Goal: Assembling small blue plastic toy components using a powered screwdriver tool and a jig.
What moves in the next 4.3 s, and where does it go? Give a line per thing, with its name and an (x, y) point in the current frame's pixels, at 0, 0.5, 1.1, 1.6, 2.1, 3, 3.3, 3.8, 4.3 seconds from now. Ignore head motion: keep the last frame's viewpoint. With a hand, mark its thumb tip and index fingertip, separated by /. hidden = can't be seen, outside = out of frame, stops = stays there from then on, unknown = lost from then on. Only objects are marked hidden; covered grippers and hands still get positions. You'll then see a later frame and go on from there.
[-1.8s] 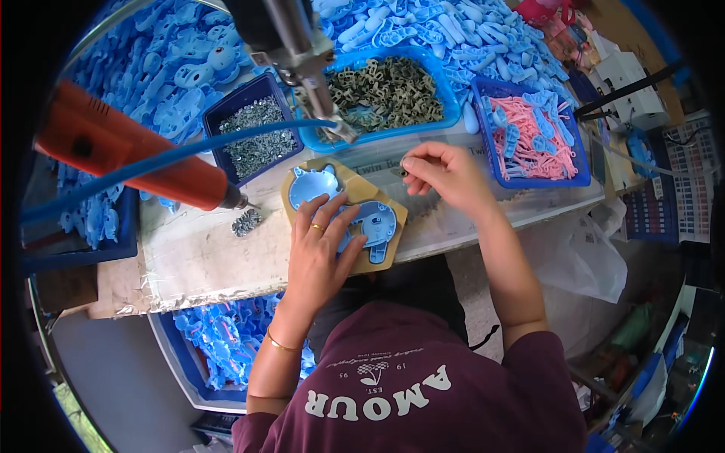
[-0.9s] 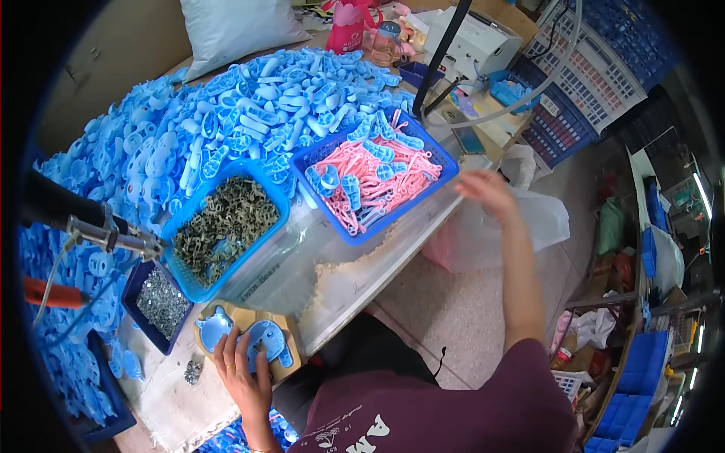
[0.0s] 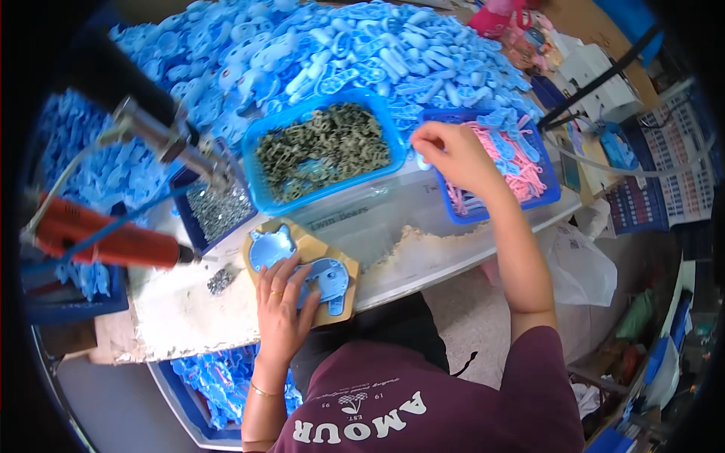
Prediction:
pink plastic lever: hidden hidden hidden hidden (482, 171) (302, 288) (283, 296) (287, 302) (288, 292)
small olive plastic clip: hidden (342, 149) (315, 246) (298, 267) (304, 273) (288, 281) (286, 286) (288, 292) (286, 284)
left hand: (314, 294)/(307, 267) (319, 295)/(312, 267) (302, 260)/(305, 237) (287, 262)/(295, 256) (291, 269)/(301, 262) (283, 267)/(293, 271) (286, 271)/(294, 276) (290, 276)/(298, 280) (260, 280)/(263, 271)
right hand: (416, 149)/(416, 147) (350, 150)/(354, 136) (330, 247)/(316, 230) (478, 173)/(476, 165) (477, 175)/(480, 162) (335, 279)/(322, 264) (316, 291)/(307, 268) (316, 291)/(309, 280) (310, 285)/(312, 278)

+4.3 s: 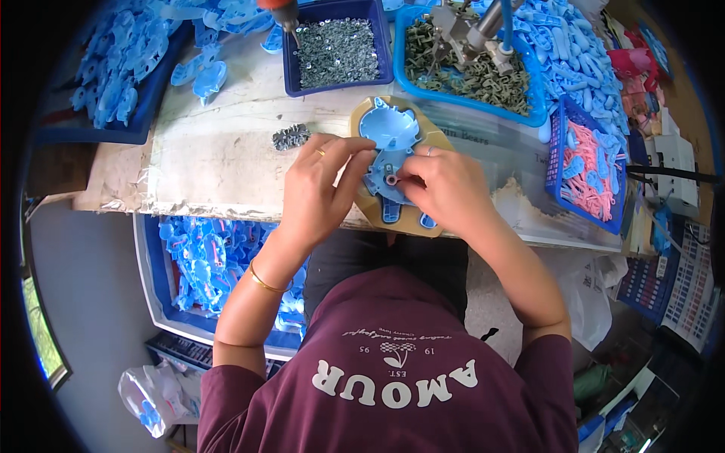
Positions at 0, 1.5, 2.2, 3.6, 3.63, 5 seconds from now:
orange electric screwdriver: (280, 8) (280, 8) outside (537, 85) (534, 86) (251, 21)
blue animal-shaped toy shell: (394, 161) (394, 161) (394, 161) (411, 165) stops
pink plastic lever: (399, 180) (429, 182) stops
small olive plastic clip: (390, 171) hidden (369, 169) hidden hidden hidden
left hand: (360, 154)/(367, 146) (350, 150)/(351, 131) (348, 58)/(341, 54) (425, 208)/(427, 181) (425, 208)/(426, 182) (383, 201)/(393, 181)
right hand: (401, 185)/(406, 180) (341, 77)/outside (375, 13)/outside (463, 123)/(458, 94) (463, 122)/(459, 95) unknown

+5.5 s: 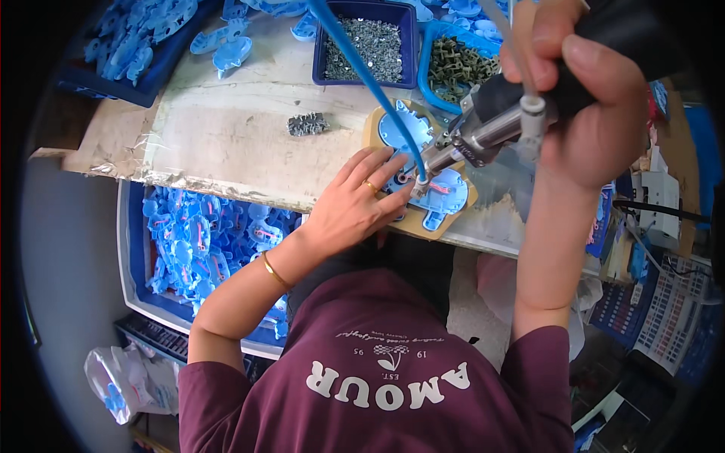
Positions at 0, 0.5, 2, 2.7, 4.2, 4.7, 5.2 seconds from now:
black and silver screwdriver with blue hose: (532, 96) (533, 110) (520, 15) stops
blue animal-shaped toy shell: (421, 170) (418, 171) (413, 170) (288, 233) hidden hidden hidden
small blue toy leg: hidden hidden hidden hidden (432, 195) (434, 220) (432, 215)
small blue toy leg: hidden hidden hidden hidden (449, 162) (400, 201) (396, 199)
left hand: (396, 210)/(413, 185) (394, 209)/(408, 188) (391, 213)/(401, 202) (241, 263)/(236, 216) (423, 243)/(438, 225) (299, 134)/(306, 120) (199, 21)/(209, 5)

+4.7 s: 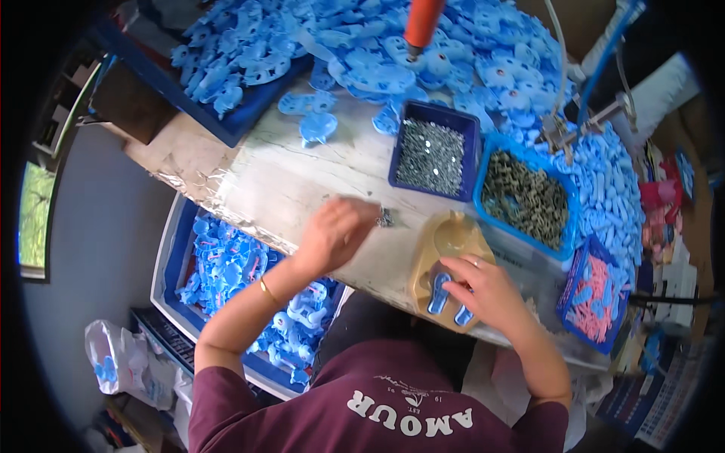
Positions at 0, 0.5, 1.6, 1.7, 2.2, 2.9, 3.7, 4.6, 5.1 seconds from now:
blue animal-shaped toy shell: hidden hidden (470, 258) (468, 258) (456, 275) (460, 275) (454, 271) stops
small olive plastic clip: hidden hidden hidden hidden hidden hidden (547, 200) (488, 274) (470, 278)
left hand: (366, 221)/(375, 212) (287, 78)/(298, 64) (424, 293)/(439, 247) (429, 298)/(445, 251) (449, 307)/(466, 266) (455, 306)/(470, 270) (451, 304)/(468, 270) (489, 275)/(494, 267) (475, 280)/(477, 271)
right hand: (447, 285)/(444, 263) (444, 277)/(440, 263) (459, 297)/(455, 273) (455, 300)/(449, 274) (472, 312)/(491, 276) (471, 312)/(489, 277) (548, 202)/(552, 200) (502, 286)/(495, 275) (589, 278)/(592, 274)

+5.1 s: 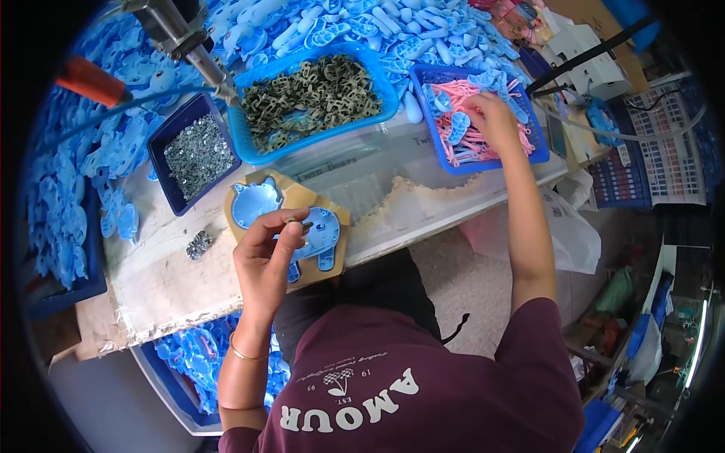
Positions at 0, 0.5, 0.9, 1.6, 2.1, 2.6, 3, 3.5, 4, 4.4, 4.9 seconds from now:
orange electric screwdriver: (91, 82) (91, 82) (91, 82) (91, 82) (91, 82) (91, 82) (108, 83) (134, 87) (166, 94) (201, 93) (249, 94)
blue animal-shaped toy shell: (292, 223) (292, 223) (292, 223) (292, 223) (280, 219) (292, 221) (287, 222) (280, 232) stops
pink plastic lever: hidden (321, 226) (306, 228) (283, 241) (290, 237) (296, 233) (293, 236) (288, 242) stops
small olive plastic clip: (299, 224) (304, 228) (296, 231) (274, 237) hidden hidden hidden (272, 240) (272, 240) (272, 240) hidden
left hand: (294, 226)/(296, 214) (290, 215)/(297, 212) (287, 222)/(293, 224) (231, 227)/(229, 212) (280, 261)/(273, 243) (294, 268)/(284, 242) (292, 265)/(279, 242) (204, 179)/(203, 168) (210, 159)/(210, 157) (279, 215)/(269, 208) (301, 223)/(292, 212)
right hand: (465, 109)/(465, 103) (339, 226)/(336, 219) (322, 229)/(324, 222) (299, 239)/(295, 232) (303, 237)/(304, 232) (324, 231)/(322, 224) (317, 223)/(318, 215) (91, 93)/(105, 41) (148, 158)/(149, 118) (179, 178)/(176, 146) (214, 185)/(206, 144)

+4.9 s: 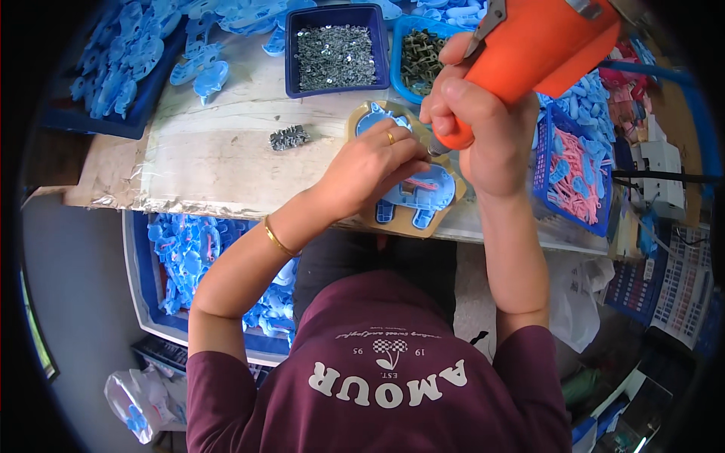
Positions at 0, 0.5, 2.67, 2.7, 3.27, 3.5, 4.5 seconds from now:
orange electric screwdriver: (532, 54) (536, 92) (223, 23) stops
black and silver screwdriver with blue hose: hidden hidden (488, 3) (503, 3) (500, 78) (495, 78) outside
blue animal-shaped toy shell: (410, 176) (410, 167) (405, 166) (405, 166) (406, 169) (407, 170) (396, 169)
left hand: (422, 172)/(421, 158) (430, 194)/(434, 174) (391, 220)/(404, 190) (392, 220)/(405, 189) (398, 213)/(395, 186) (399, 213)/(397, 187) (373, 211)/(374, 202)
right hand: (450, 85)/(439, 48) (469, 126)/(461, 91) unknown

